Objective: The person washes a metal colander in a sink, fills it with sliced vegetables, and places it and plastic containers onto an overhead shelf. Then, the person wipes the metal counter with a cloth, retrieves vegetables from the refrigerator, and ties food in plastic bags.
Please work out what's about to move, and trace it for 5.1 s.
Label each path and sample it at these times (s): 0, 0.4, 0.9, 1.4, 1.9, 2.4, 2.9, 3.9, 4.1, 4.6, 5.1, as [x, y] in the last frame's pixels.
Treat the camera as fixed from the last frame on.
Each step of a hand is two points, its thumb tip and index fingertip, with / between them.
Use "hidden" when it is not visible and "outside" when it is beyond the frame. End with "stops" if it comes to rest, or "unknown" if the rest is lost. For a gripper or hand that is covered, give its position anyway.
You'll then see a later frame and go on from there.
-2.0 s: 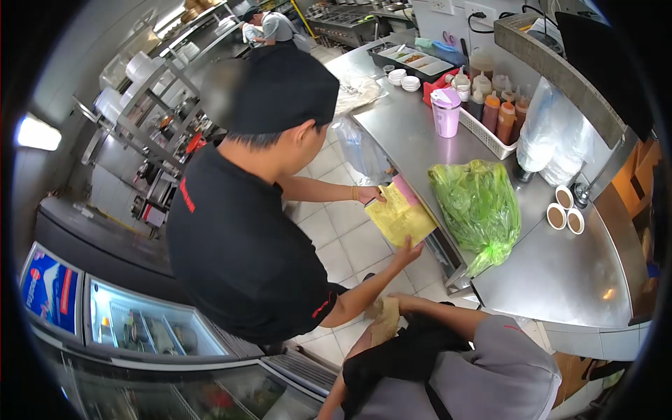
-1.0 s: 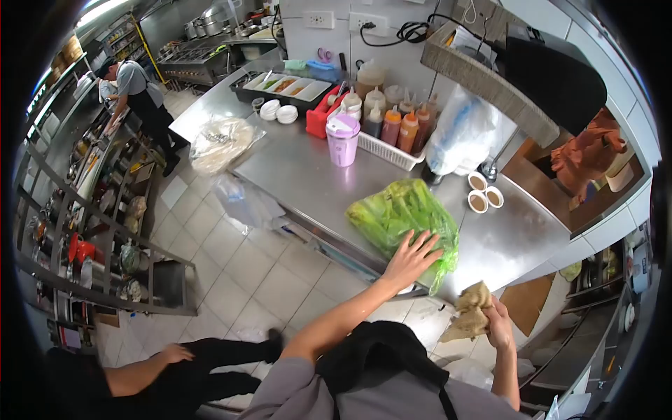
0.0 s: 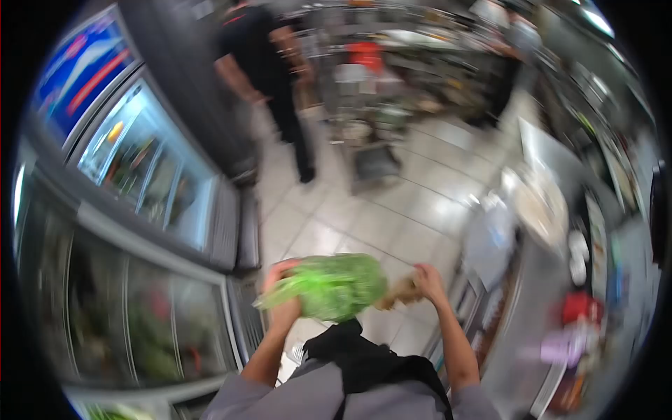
green plastic bag of lettuce: [331, 287] [242, 271] [242, 254] [243, 193] [224, 206] [117, 255] [101, 283] hidden hidden hidden hidden
tan wiping cloth: [400, 292] [285, 227] hidden hidden hidden [154, 245] [139, 294] [324, 353] [395, 391] [429, 311] [426, 270]
glass refrigerator door: [131, 315] [131, 315] [131, 315] [92, 321] [82, 289] [82, 340] [109, 315] [153, 345] stops
left hand: [301, 277]/[297, 266] [230, 263]/[230, 257] [135, 264]/[131, 260] [75, 201]/[64, 212] [81, 194]/[77, 202] [100, 237]/[96, 269] [100, 282]/[103, 311] [358, 358]/[360, 373] [375, 371]/[376, 388] [425, 309]/[432, 307] [424, 267]/[427, 265]
right hand: [415, 273]/[414, 266] [272, 259]/[262, 240] [240, 227]/[235, 226] [236, 211]/[231, 210] [226, 197]/[223, 197] [120, 226]/[122, 234] [124, 281]/[120, 277] [322, 363]/[324, 360] [385, 384]/[387, 380] outside outside

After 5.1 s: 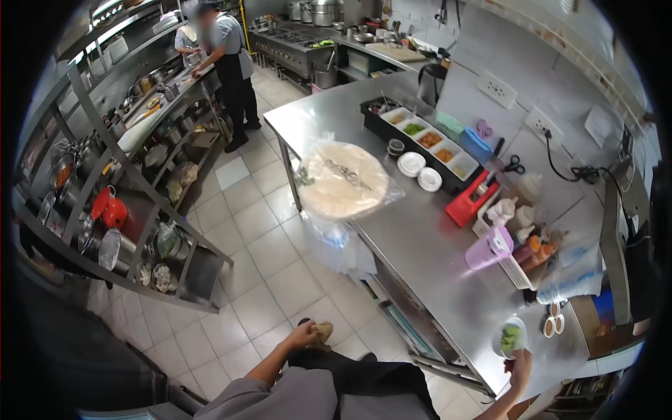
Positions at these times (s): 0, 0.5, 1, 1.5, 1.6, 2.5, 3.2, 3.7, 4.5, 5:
tan wiping cloth: [320, 333] [247, 291] [215, 250] [210, 193] [213, 183] [223, 161] [224, 163] [253, 195] [396, 234] [461, 364]
small white bowl: [510, 338] [310, 187] [252, 133] [248, 102] [258, 99] [318, 103] [329, 99] stops
left hand: [316, 335]/[316, 328] [241, 294]/[241, 288] [211, 252]/[211, 249] [206, 196]/[206, 193] [210, 185]/[211, 182] [218, 162]/[221, 159] [220, 163]/[223, 161] [251, 187]/[256, 190] [424, 205]/[432, 204] [477, 257]/[489, 227]
right hand: [516, 351]/[511, 352] [318, 192]/[316, 195] [258, 129]/[257, 133] [251, 102]/[251, 104] [259, 99]/[258, 102] [304, 101]/[304, 104] [302, 98]/[312, 97] [255, 198]/[261, 197] [396, 234]/[411, 230] [479, 363]/[484, 366]

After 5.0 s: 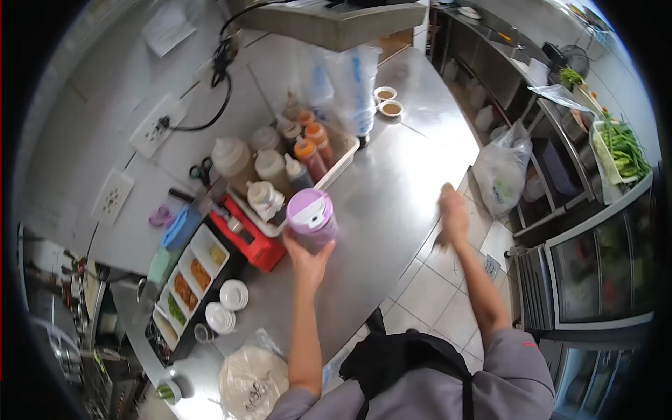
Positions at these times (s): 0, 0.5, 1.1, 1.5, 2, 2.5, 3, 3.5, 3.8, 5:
tan wiping cloth: [445, 226] [455, 166] [529, 181] [534, 137] [512, 97] [476, 65] [483, 54] [514, 97] [530, 153] [523, 276]
left hand: [330, 243]/[287, 226] [415, 247]/[404, 222] [520, 177]/[515, 175] [530, 139]/[523, 132] [510, 93]/[505, 92] [477, 61]/[475, 64] [487, 58]/[486, 60] [513, 91]/[518, 95] [528, 126]/[532, 136] [542, 255]/[541, 262]
right hand: [445, 205]/[445, 196] [437, 172]/[436, 157] [539, 157]/[529, 159] [542, 138]/[537, 142] [517, 94]/[515, 102] [491, 50]/[484, 54] [487, 54]/[484, 52] [514, 103]/[510, 100] [532, 145]/[529, 149] [523, 283]/[524, 285]

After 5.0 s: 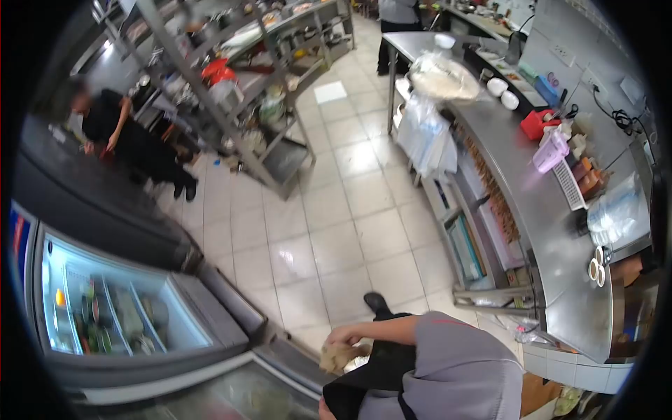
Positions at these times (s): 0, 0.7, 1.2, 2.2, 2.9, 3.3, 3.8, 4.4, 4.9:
tan wiping cloth: [339, 356] [527, 171] [500, 132] [414, 52] [405, 47] [452, 43] [506, 116] [579, 222] [579, 253]
purple lidded tumbler: [550, 152] [550, 152] [550, 152] [550, 152] [550, 152] [550, 152] [550, 152] [544, 146] [531, 127]
clear bag of round wrappers: [443, 79] [443, 79] [444, 78] [355, 54] [373, 50] [395, 41] [407, 44] [414, 36] [414, 36]
left hand: [334, 395]/[325, 391] [389, 130]/[387, 131] [426, 73]/[429, 79] [333, 52]/[333, 59] [357, 41]/[355, 51] [370, 22]/[376, 29] [385, 30]/[383, 33] [552, 127]/[553, 106] [539, 90]/[548, 80]
right hand: [333, 349]/[327, 350] [512, 160]/[522, 161] [502, 132]/[515, 135] [404, 43]/[410, 41] [400, 42]/[398, 38] [441, 42]/[451, 40] [511, 115]/[529, 129] [588, 222]/[596, 238] [598, 127]/[608, 144]

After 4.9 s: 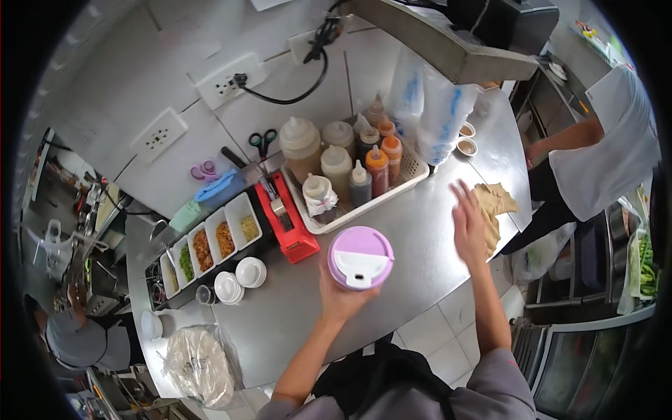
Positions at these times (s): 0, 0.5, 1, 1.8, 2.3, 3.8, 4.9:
purple lidded tumbler: [360, 260] [378, 323] [363, 397] outside hidden [231, 335] hidden
left hand: [381, 283]/[338, 248] [377, 366]/[368, 312] [377, 419]/[412, 389] outside unknown
right hand: [449, 210]/[452, 189] [356, 368]/[361, 366] outside unknown

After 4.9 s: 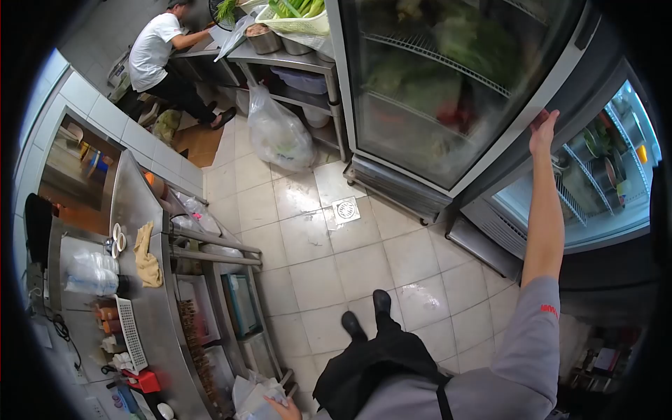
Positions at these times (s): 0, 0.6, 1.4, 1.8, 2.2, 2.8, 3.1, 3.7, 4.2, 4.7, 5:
glass refrigerator door: [446, 84] [477, 85] [249, 157] stops
small clear bag of greens: hidden hidden [422, 142] [409, 142] [404, 147] stops
white plastic bag of food: hidden hidden [444, 161] [444, 161] [446, 157] [441, 151] [439, 171] [338, 304] [179, 363] [158, 358] [156, 350]
left hand: [281, 390]/[258, 392] [284, 331]/[267, 316] [263, 237]/[248, 229] [254, 244]/[242, 247] [394, 244]/[376, 239] [425, 181]/[418, 167] [442, 193]/[420, 161] [338, 309]/[316, 310] [171, 390]/[146, 382] [140, 356]/[137, 362] [140, 351]/[132, 351]
right hand: [554, 111]/[538, 105] [549, 156]/[535, 144] [422, 161]/[436, 156] [410, 136]/[418, 137] [444, 162]/[446, 147] [463, 147]/[462, 146] [451, 175]/[451, 171] [350, 310]/[332, 273] [170, 381]/[159, 375] [142, 386]/[130, 380] [121, 372]/[105, 371]

